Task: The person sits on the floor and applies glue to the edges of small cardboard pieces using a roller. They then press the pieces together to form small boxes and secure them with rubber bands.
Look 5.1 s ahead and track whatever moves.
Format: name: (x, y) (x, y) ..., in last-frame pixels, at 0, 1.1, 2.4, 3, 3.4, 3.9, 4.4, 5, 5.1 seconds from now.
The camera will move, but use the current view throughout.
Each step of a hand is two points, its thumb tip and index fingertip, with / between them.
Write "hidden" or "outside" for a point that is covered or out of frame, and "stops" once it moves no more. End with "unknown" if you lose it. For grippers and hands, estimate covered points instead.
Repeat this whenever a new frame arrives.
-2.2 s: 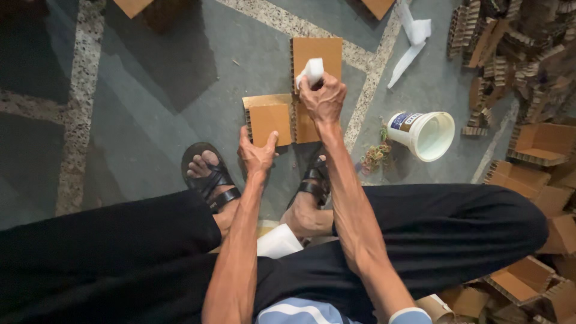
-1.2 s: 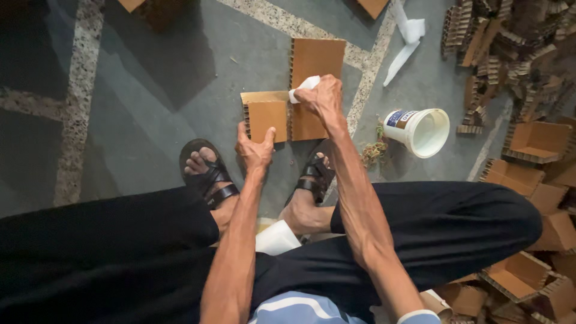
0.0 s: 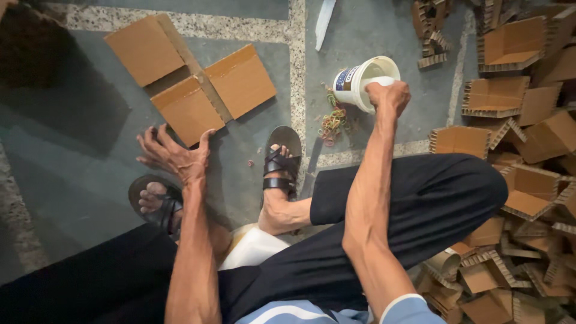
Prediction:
white foam glue roller: (378, 85) (232, 97) (225, 78) (240, 102) (266, 80) (330, 34) (388, 58) (380, 85) (377, 81)
three-panel honeycomb cardboard piece: (193, 88) (196, 88) (198, 82) (199, 80) (203, 79) (267, 39) stops
three-panel honeycomb cardboard piece: hidden hidden hidden hidden hidden hidden hidden (136, 39) (170, 78)
left hand: (213, 133)/(166, 127) (212, 138)/(203, 125) (211, 136)/(204, 124) (211, 136)/(203, 124) (218, 134)/(188, 120) (207, 92)/(190, 65) outside (165, 75)/(81, 56) (179, 96)/(111, 93)
right hand: (372, 86)/(387, 88) (225, 100)/(232, 88) (220, 82)/(227, 79) (233, 107)/(243, 100) (260, 87)/(273, 81) (322, 38)/(338, 28) (379, 60)/(394, 53) (373, 85)/(387, 83) (371, 81)/(385, 80)

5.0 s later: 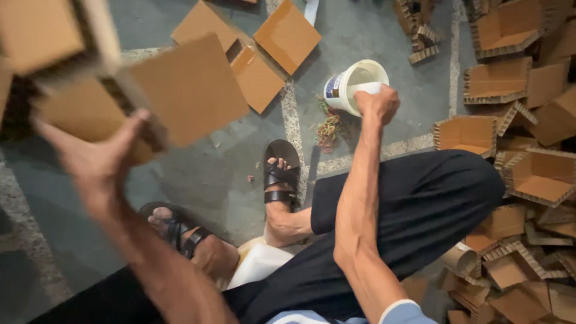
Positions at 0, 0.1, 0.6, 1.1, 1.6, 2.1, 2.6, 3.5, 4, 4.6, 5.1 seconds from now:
white foam glue roller: (366, 90) (362, 86) (347, 95) (218, 138) (190, 101) (204, 103) (237, 150) (373, 86) (312, 84) (166, 80) (203, 123)
three-panel honeycomb cardboard piece: (112, 86) (152, 114) (165, 131) (167, 133) (165, 133) (172, 131) (169, 134) (193, 146) (195, 144) (184, 153) (182, 154)
left hand: (142, 115)/(66, 108) (161, 131)/(99, 135) (141, 151)/(142, 159) (150, 147)/(125, 141) (152, 149)/(138, 137) (153, 148)/(150, 139) (152, 154)/(147, 143) (149, 150)/(145, 152) (152, 149)/(135, 142) (151, 150)/(133, 138) (146, 151)/(132, 138)
right hand: (359, 91)/(373, 87) (356, 87)/(370, 84) (352, 87)/(351, 95) (217, 143)/(225, 136) (192, 109)/(196, 100) (204, 108)/(207, 99) (238, 155)/(242, 146) (371, 86)/(385, 85) (310, 86)/(315, 88) (168, 90)/(177, 86) (202, 126)/(206, 113)

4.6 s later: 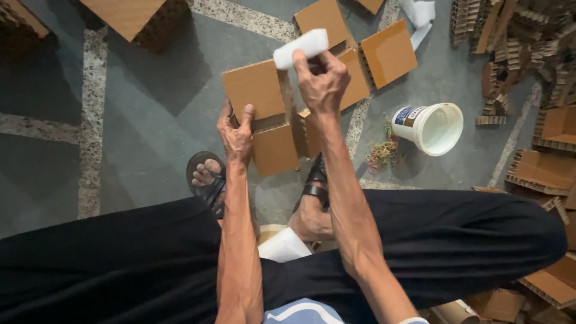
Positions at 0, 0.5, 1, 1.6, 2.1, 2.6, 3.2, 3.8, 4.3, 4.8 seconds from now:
white foam glue roller: (301, 49) (304, 100) (318, 91) (334, 86) (310, 108) (309, 65) (303, 63) (481, 127) (464, 129) (426, 114)
three-panel honeycomb cardboard piece: (275, 119) (274, 119) (275, 119) (278, 118) (276, 117) (278, 121) (277, 120) (257, 91) (257, 80) (274, 82)
left hand: (250, 104)/(237, 87) (248, 103)/(238, 87) (248, 104)/(240, 89) (254, 105)/(239, 86) (251, 105)/(240, 87) (253, 105)/(247, 89) (250, 105)/(246, 92) (209, 115)/(221, 97) (213, 120)/(221, 102) (259, 116)/(262, 99)
right hand: (299, 58)/(304, 58) (304, 102)/(309, 92) (320, 92)/(317, 85) (331, 93)/(336, 88) (303, 109)/(313, 99) (306, 73)/(311, 61) (302, 73)/(307, 63) (472, 125)/(482, 124) (462, 126)/(466, 134) (431, 115)/(426, 111)

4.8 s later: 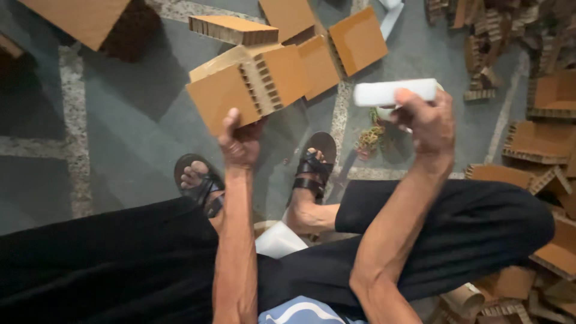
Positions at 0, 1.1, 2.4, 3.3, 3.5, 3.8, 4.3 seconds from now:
white foam glue roller: (395, 93) (302, 51) (468, 97) (374, 95) (271, 100) (236, 112) (231, 100)
three-panel honeycomb cardboard piece: (243, 76) (243, 78) (231, 90) (229, 88) stops
left hand: (232, 112)/(234, 95) (228, 105)/(232, 88) (215, 131)/(210, 129) (230, 129)/(210, 139) stops
right hand: (400, 94)/(395, 90) (291, 62)/(300, 52) (467, 96)/(476, 98) (376, 96)/(376, 95) (270, 105)/(276, 93) (232, 115)/(236, 101) (226, 104)/(232, 98)

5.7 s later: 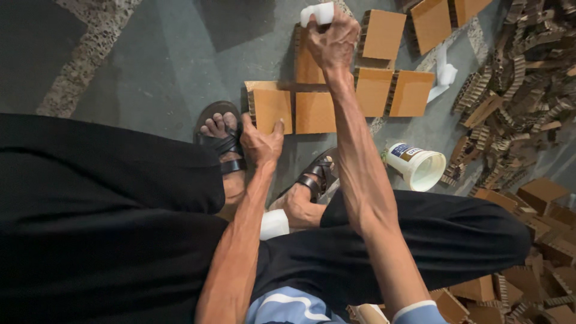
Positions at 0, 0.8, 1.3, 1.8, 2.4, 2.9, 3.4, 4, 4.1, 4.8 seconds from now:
white foam glue roller: (318, 14) (405, 89) (461, 190) (437, 192) (413, 138) (318, 89) (318, 70) (336, 86) (324, 74) (345, 123)
three-panel honeycomb cardboard piece: (299, 95) (302, 88) (302, 63) (297, 68) (291, 64) (283, 61) (283, 60) (284, 60) (284, 57) (282, 63)
left hand: (281, 118)/(259, 116) (267, 88)/(256, 59) (291, 92)/(260, 54) (272, 118)/(255, 83) (276, 119)/(264, 88) (276, 122)/(277, 99) (274, 125)/(278, 101) (276, 124)/(278, 100) (275, 124)/(278, 99) (259, 40)/(223, 27)
right hand: (313, 19)/(327, 17) (400, 91)/(398, 90) (457, 189)/(465, 195) (434, 191)/(441, 198) (415, 139)/(412, 138) (313, 85)/(327, 75) (315, 70)/(321, 73) (330, 87)/(335, 80) (321, 76)/(327, 69) (339, 122)/(339, 122)

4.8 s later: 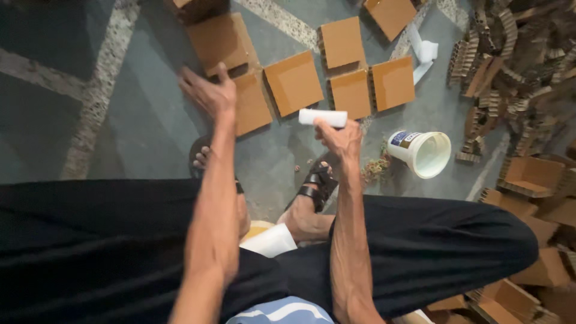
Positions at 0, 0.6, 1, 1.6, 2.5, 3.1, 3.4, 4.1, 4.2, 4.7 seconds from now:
white foam glue roller: (323, 118) (319, 126) (344, 127) (333, 126) (436, 127) (442, 157) (431, 150) (439, 150) (448, 136) (367, 123)
three-panel honeycomb cardboard piece: (250, 79) (280, 89) outside (349, 2) stops
three-panel honeycomb cardboard piece: hidden hidden hidden hidden (289, 46) (285, 155) (276, 155) (324, 118) (330, 108) (317, 87)
left hand: (224, 65)/(188, 64) (239, 59)/(233, 51) outside (234, 22)/(222, 17) (284, 157)/(266, 61) (286, 173)/(275, 131) (271, 149)/(255, 114) (316, 113)/(297, 106) (317, 102)/(303, 98) (300, 87)/(288, 66)
right hand: (315, 118)/(318, 118) (317, 129)/(318, 128) (340, 132)/(341, 132) (328, 130)/(332, 129) (428, 126)/(434, 130) (443, 160)/(448, 162) (426, 152)/(432, 156) (455, 148)/(445, 150) (457, 140)/(445, 139) (366, 126)/(372, 121)

